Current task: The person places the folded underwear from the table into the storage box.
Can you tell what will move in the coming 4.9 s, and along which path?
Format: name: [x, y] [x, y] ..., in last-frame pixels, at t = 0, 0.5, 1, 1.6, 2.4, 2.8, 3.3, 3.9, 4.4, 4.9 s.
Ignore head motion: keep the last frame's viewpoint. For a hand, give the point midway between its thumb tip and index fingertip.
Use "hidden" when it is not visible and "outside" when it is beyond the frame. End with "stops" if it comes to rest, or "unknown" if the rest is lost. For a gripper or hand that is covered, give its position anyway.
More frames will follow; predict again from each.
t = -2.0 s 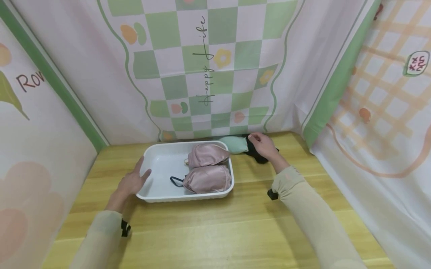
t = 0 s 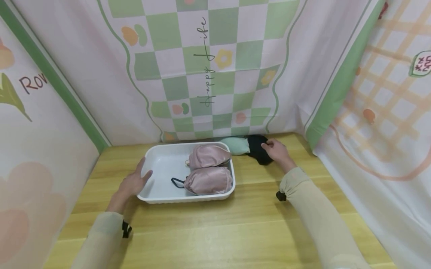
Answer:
black folded underwear: [259, 149] [260, 148] [260, 148] [258, 149] [259, 145] [255, 143] [248, 140] [241, 139] [232, 138] [223, 139]
right hand: [273, 142] [275, 147] [274, 151] [272, 153] [273, 151] [269, 149] [263, 146] [257, 144] [250, 145] [242, 145]

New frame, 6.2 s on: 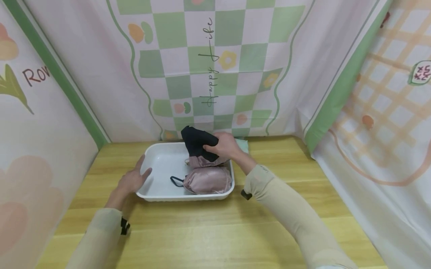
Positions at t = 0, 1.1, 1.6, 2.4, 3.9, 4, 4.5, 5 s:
black folded underwear: [199, 142] [175, 150] [169, 154] [169, 167] stops
right hand: [218, 147] [194, 151] [187, 152] [183, 157] [182, 147] [182, 146] [186, 142] [192, 137]

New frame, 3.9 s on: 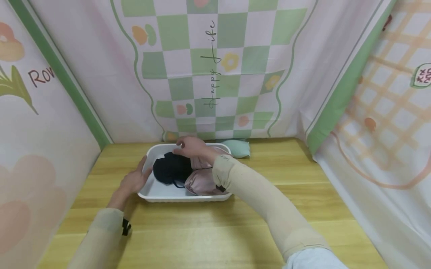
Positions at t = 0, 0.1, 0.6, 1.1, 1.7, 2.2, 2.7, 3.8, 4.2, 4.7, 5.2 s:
right hand: [184, 148] [184, 147] [187, 143] [194, 138] [200, 135] [206, 132] [214, 130] [235, 127] [243, 129] [247, 133] [250, 137]

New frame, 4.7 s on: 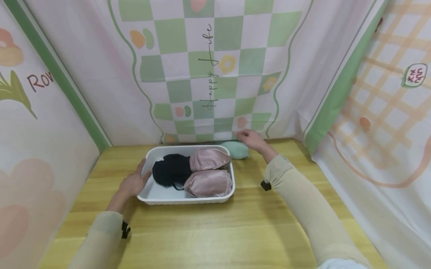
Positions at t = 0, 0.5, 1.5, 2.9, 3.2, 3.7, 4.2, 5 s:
mint green folded underwear: [236, 149] [236, 149] [233, 147] [232, 148] [235, 149] [236, 147] [239, 144] [239, 139]
right hand: [245, 134] [248, 138] [245, 144] [247, 156] [248, 156] [251, 154] [253, 150] [253, 146]

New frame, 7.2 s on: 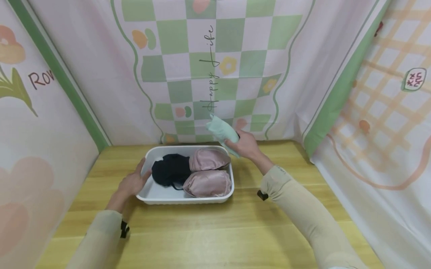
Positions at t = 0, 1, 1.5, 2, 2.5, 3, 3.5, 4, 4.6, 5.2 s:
mint green folded underwear: [223, 132] [209, 133] [201, 134] [192, 136] [187, 137] [177, 142] [171, 147] [167, 150] [165, 154] [169, 166]
right hand: [238, 138] [224, 140] [217, 140] [208, 139] [204, 143] [196, 148] [191, 152] [189, 153] [186, 156] [184, 157]

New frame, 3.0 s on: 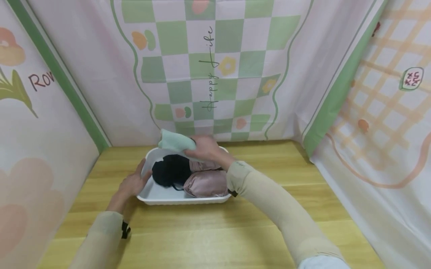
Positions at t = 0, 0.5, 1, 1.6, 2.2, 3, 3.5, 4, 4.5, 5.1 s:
mint green folded underwear: [177, 143] [171, 148] [167, 151] [165, 155] [169, 167] stops
left hand: [156, 164] [156, 163] [156, 164] [156, 164] [155, 163] [156, 164] [155, 163] [156, 159] [160, 155] [164, 153]
right hand: [196, 149] [191, 152] [189, 154] [186, 156] [184, 158] [189, 154] [192, 154] [194, 153] [200, 152] [207, 152]

